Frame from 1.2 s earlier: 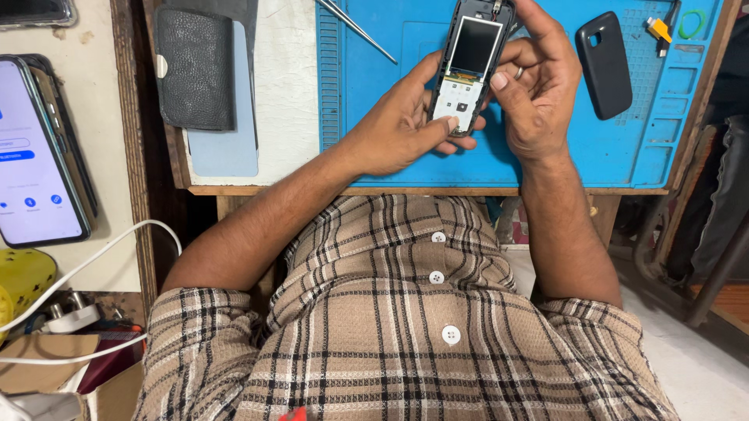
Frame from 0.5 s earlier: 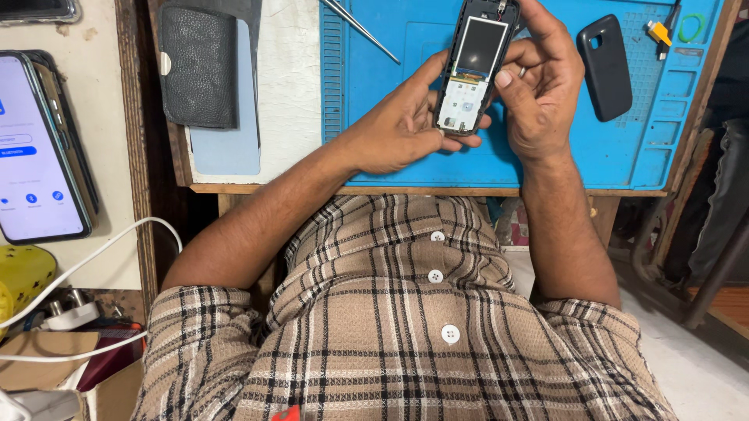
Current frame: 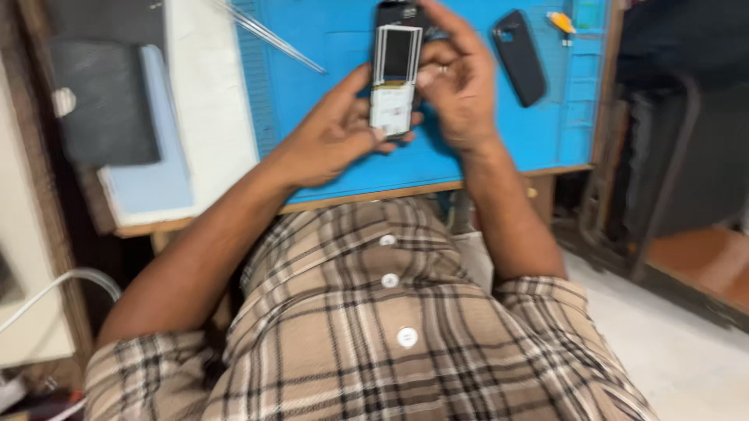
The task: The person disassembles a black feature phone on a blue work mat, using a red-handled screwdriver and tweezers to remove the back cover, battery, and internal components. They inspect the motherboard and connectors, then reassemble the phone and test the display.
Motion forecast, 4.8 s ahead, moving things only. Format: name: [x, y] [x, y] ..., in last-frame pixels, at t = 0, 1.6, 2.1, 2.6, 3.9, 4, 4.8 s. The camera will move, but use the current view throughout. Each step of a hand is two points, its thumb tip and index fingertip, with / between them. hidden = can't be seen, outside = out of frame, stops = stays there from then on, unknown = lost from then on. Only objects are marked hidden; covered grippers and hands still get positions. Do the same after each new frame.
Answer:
opened black feature phone body: [396, 72] [239, 25] [139, 7] [257, 4] [295, 40] [296, 38] [263, 35]
metal tweezers: [272, 37] [272, 37] [223, 58] [413, 23] [510, 52] [471, 54] [384, 89]
left hand: [381, 134]/[393, 58] [182, 16]/[234, 2] outside [273, 47]/outside [308, 49]/[297, 4] [308, 48]/[298, 3] [254, 31]/outside
right hand: [417, 80]/[431, 12] [445, 88]/[466, 75] [251, 63]/[249, 39] [422, 61]/[426, 20] [493, 71]/[495, 59] [448, 87]/[474, 53] [387, 108]/[395, 74]

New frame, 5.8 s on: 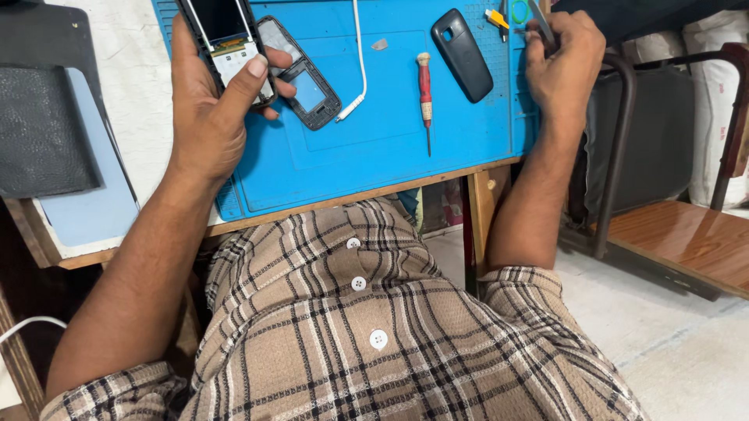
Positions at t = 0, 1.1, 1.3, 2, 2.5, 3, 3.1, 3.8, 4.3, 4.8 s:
opened black feature phone body: [227, 37] [261, 44] [265, 45] [274, 42] [276, 41] [279, 45] [281, 46] [290, 49] stops
metal tweezers: [542, 23] [541, 34] [419, 34] [381, 13] [385, 21] [373, 20] [377, 22] [388, 17] [381, 11] [379, 12]
left hand: [259, 60]/[227, 8] [272, 78]/[247, 9] [278, 80]/outside [283, 76]/[264, 20] [280, 72]/[261, 16] [284, 78]/[260, 20] [287, 82]/[258, 20] [297, 89]/[259, 24] stops
right hand: [535, 34]/[538, 29] [511, 11]/[512, 15] [375, 20]/[379, 18] [343, 39]/[344, 36] [337, 45]/[344, 38] [328, 45]/[337, 9] [327, 43]/[340, 15] [339, 38]/[353, 36] stops

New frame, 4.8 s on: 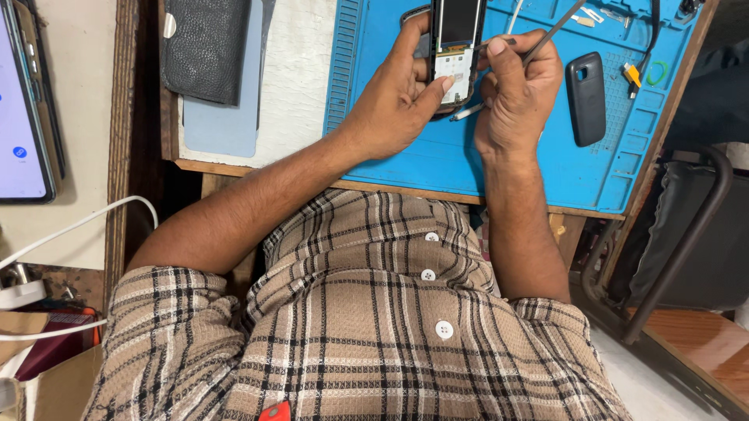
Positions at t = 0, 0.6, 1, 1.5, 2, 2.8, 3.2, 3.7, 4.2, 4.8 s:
metal tweezers: [551, 33] [533, 32] [536, 35] [533, 38] [524, 40] [525, 42] [522, 45] [519, 43] [518, 46] [512, 60]
small metal blade: [487, 46] [480, 47] [482, 46] [480, 50] [481, 51] [483, 54] [485, 52] [486, 51] [486, 55] [471, 62]
right hand: [497, 44]/[509, 51] [490, 43]/[500, 51] [491, 45]/[501, 53] [485, 47]/[498, 52] [482, 52]/[496, 56] [490, 49]/[496, 56] [484, 52]/[496, 55] [478, 57]/[493, 56] [477, 61]/[490, 57] [474, 63]/[483, 62]

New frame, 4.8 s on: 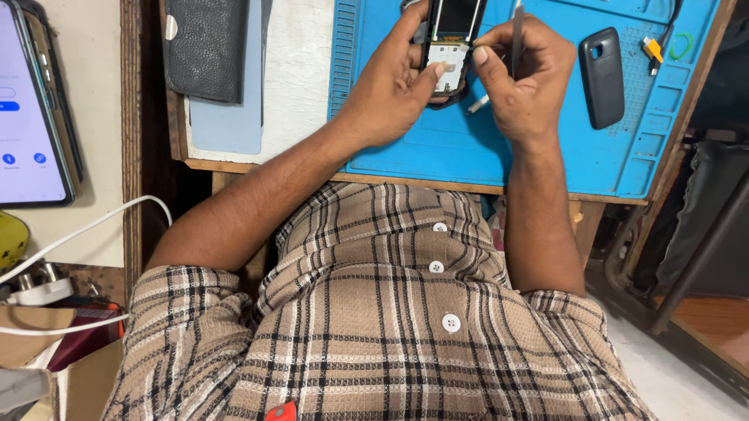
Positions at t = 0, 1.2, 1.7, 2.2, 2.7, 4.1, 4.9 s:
opened black feature phone body: [452, 36] [444, 26] [448, 26] [440, 32] [443, 38] [446, 45] [425, 39]
metal tweezers: [516, 42] [456, 107] [450, 115] [504, 123] [533, 98] [562, 124] [528, 104]
small metal blade: [473, 47] hidden hidden hidden hidden [529, 98] hidden
left hand: [443, 66]/outside [435, 63]/outside [440, 49]/outside [433, 47]/outside [433, 55]/outside [436, 72]/outside [422, 58]/outside
right hand: [475, 48]/[485, 46] [438, 69]/[453, 68] [437, 71]/[451, 68] [494, 73]/[504, 76] [536, 108]/[534, 86] [568, 109]/[570, 115] [471, 131]/[528, 86]

